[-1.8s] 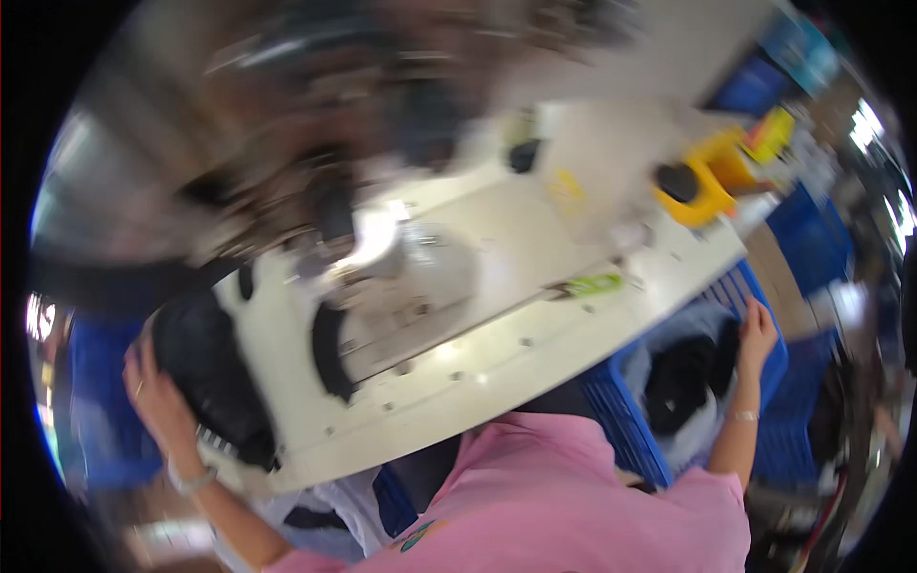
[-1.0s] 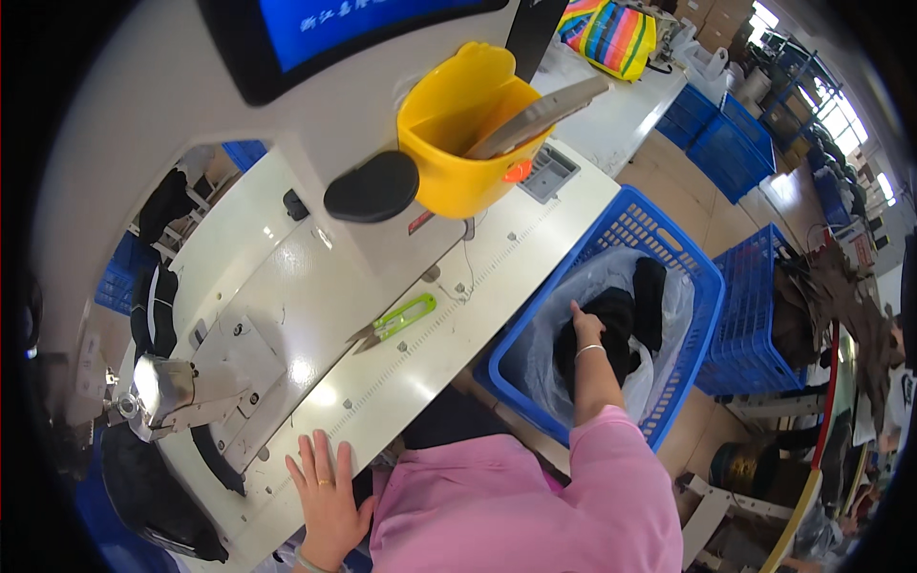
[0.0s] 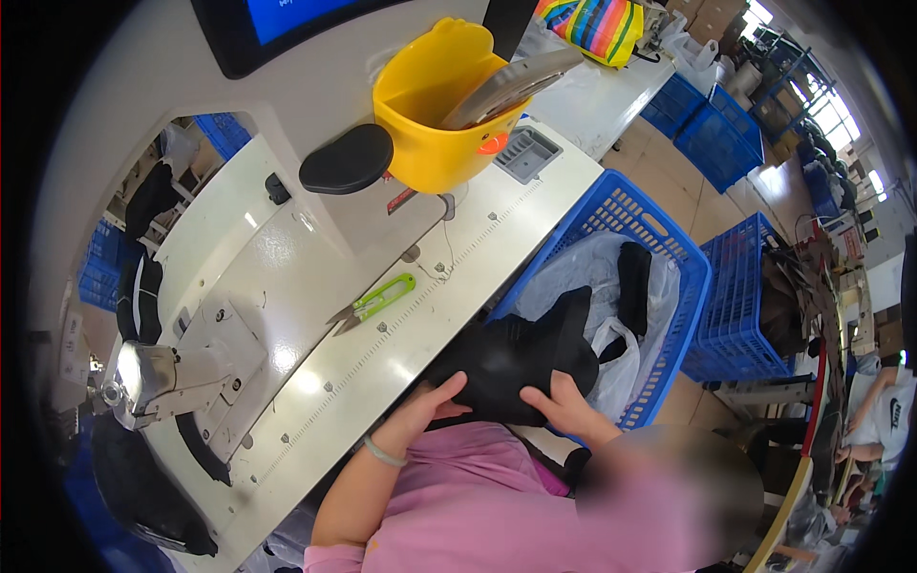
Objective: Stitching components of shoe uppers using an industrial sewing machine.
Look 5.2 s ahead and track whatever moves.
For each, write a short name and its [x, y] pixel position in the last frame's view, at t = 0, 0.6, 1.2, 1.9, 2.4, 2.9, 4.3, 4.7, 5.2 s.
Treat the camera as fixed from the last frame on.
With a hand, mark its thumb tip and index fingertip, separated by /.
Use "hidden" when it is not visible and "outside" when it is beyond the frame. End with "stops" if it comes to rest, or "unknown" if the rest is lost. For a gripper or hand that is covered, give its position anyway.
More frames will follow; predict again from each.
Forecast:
stack of black shoe uppers: [519, 364] [527, 383] [549, 338] [540, 168] [535, 186] [535, 186] [511, 219] [506, 227] [510, 260]
bundle of black strips: [633, 286] [633, 286] [633, 286] [633, 286] [631, 283] [590, 360] hidden hidden hidden
left hand: [458, 370]/[469, 370] [446, 427]/[476, 426] [530, 433]/[516, 385] [531, 263]/[533, 209] [459, 393]/[480, 358] [522, 413]/[549, 347] [481, 327]/[435, 255] [489, 388]/[458, 318] [497, 354]/[462, 291]
right hand: [518, 396]/[515, 377] [529, 386]/[537, 354] [590, 366]/[581, 345] [596, 200]/[592, 189] [625, 306]/[647, 291] [635, 357]/[619, 335] [545, 248]/[559, 213] [528, 259]/[542, 229] [556, 259]/[566, 222]

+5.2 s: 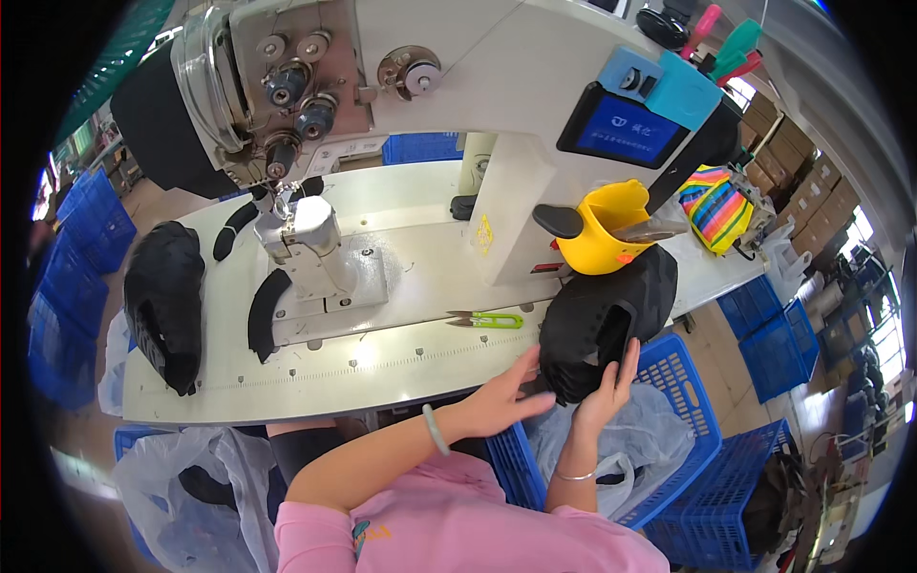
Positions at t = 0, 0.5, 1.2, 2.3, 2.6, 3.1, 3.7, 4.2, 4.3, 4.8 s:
stack of black shoe uppers: [605, 321] [615, 307] [542, 278] stops
single black shoe upper: hidden [644, 369] [633, 350] [314, 262] [317, 266] stops
curved black toe strip: hidden hidden hidden [254, 282] [271, 268] [275, 258] [275, 255] [283, 258] [280, 256] [277, 265]
left hand: [550, 398]/[546, 349] [575, 316]/[564, 302] [315, 355]/[320, 340] [259, 289]/[260, 249] [281, 292]/[284, 250] [280, 284]/[287, 247] [284, 277]/[289, 242] [287, 283]/[292, 248] [283, 276]/[289, 247] [284, 281]/[289, 258]
right hand: [616, 360]/[633, 339] [637, 391]/[641, 368] [649, 387]/[640, 363] [373, 280]/[335, 259] [357, 281]/[323, 253] [359, 282]/[319, 256] [374, 281]/[344, 259] [382, 277]/[351, 263] [375, 271]/[329, 255] [371, 266]/[331, 254]

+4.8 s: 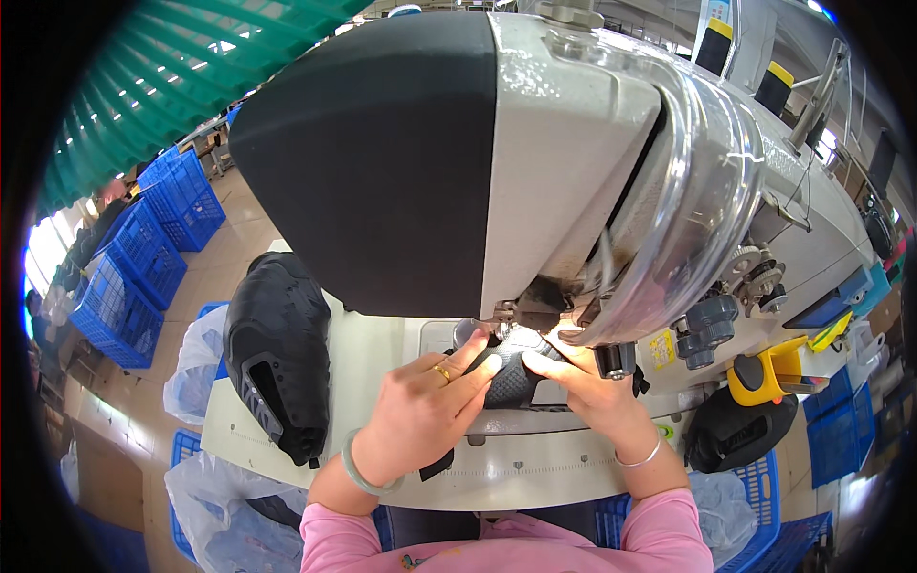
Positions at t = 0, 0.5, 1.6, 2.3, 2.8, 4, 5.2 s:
single black shoe upper: [521, 375] [521, 364] [527, 377] [529, 380] [545, 368] [534, 344] [535, 346]
curved black toe strip: [473, 370] [478, 357] [454, 433] [462, 406] [496, 409] [528, 389] [520, 370]
left hand: [478, 387]/[493, 367] [484, 374]/[493, 354] [478, 362]/[488, 347] [428, 377]/[483, 353] [447, 393]/[491, 366] [478, 375]/[495, 354] [476, 370]/[485, 349]
right hand: [565, 374]/[533, 362] [577, 360]/[541, 345] [529, 380]/[528, 351] [535, 370]/[546, 368] [537, 363]/[552, 344] [541, 402]/[527, 378] [535, 373]/[526, 358]

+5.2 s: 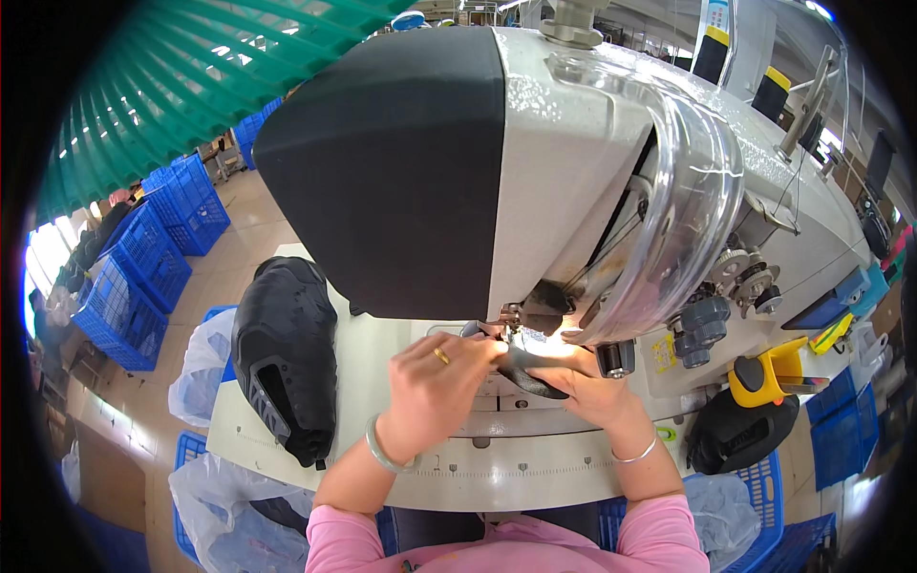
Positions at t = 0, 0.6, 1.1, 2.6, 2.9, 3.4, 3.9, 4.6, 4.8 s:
single black shoe upper: [539, 350] [543, 354] [548, 350] [532, 378] [540, 376] [528, 392] [526, 383] [523, 398] [523, 396]
curved black toe strip: [524, 372] [541, 383] [532, 374] [534, 363] [528, 388] [530, 380] [527, 349] [525, 380] [525, 381]
right hand: [539, 376]/[530, 361] [539, 387]/[532, 364] [546, 388]/[525, 368] [518, 395]/[515, 370] [528, 415]/[520, 386] [530, 396]/[517, 375] [508, 395]/[509, 369] [523, 412]/[519, 380] [521, 409]/[519, 374]

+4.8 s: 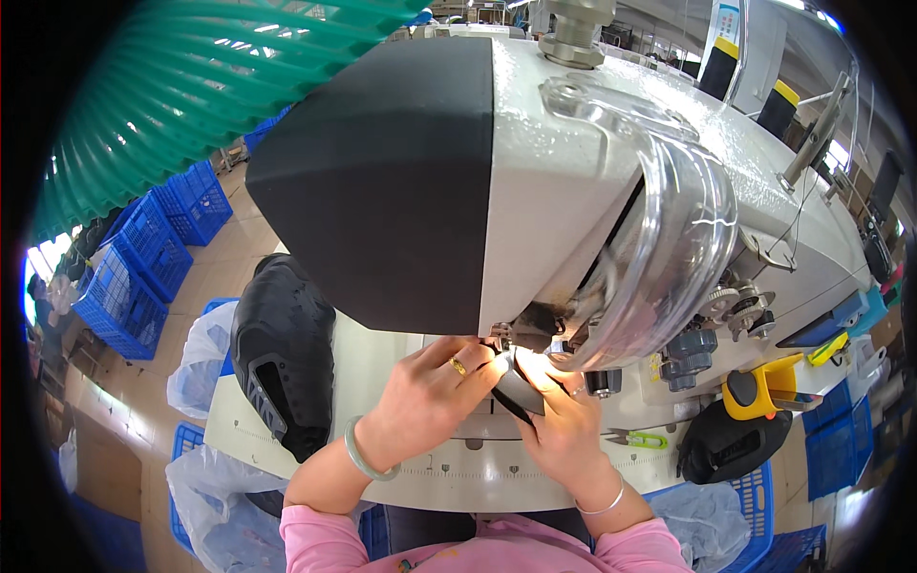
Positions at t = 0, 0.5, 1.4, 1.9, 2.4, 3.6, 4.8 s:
single black shoe upper: [516, 401] [524, 399] [533, 386] [534, 394] [527, 382] [526, 388] [533, 382]
curved black toe strip: [519, 387] [517, 384] [515, 386] [515, 382] [510, 345] [507, 379] [502, 368]
left hand: [475, 386]/[490, 367] [476, 385]/[490, 364] [475, 390]/[492, 366] [475, 384]/[488, 364] [489, 358]/[490, 347] [474, 388]/[497, 363] [472, 383]/[491, 369]
right hand: [514, 414]/[513, 380] [514, 410]/[509, 378] [529, 412]/[518, 391] [521, 407]/[515, 388] [503, 386]/[505, 364] [527, 403]/[515, 380] [533, 392]/[536, 373]

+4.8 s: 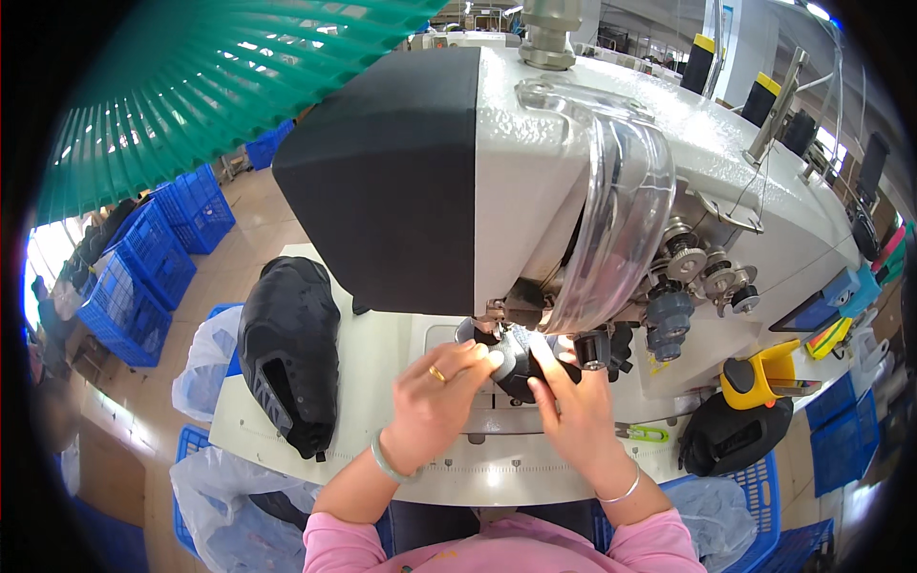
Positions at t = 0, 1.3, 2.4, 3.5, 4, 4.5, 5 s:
single black shoe upper: [533, 372] [561, 375] [528, 371] [501, 318] [490, 320] [478, 443] [485, 462]
curved black toe strip: [503, 358] [503, 341] [508, 358] hidden hidden [475, 373] [494, 396]
left hand: [474, 374]/[492, 359] [482, 354]/[488, 346] [480, 361]/[491, 348] [465, 306]/[467, 308] [465, 274]/[468, 257] [456, 380]/[441, 370] [486, 390]/[495, 414]
right hand: [534, 384]/[536, 365] [515, 375]/[523, 341] [523, 338]/[541, 323] [543, 363]/[531, 324] [547, 315]/[549, 298] [479, 390]/[465, 362] [513, 394]/[506, 415]

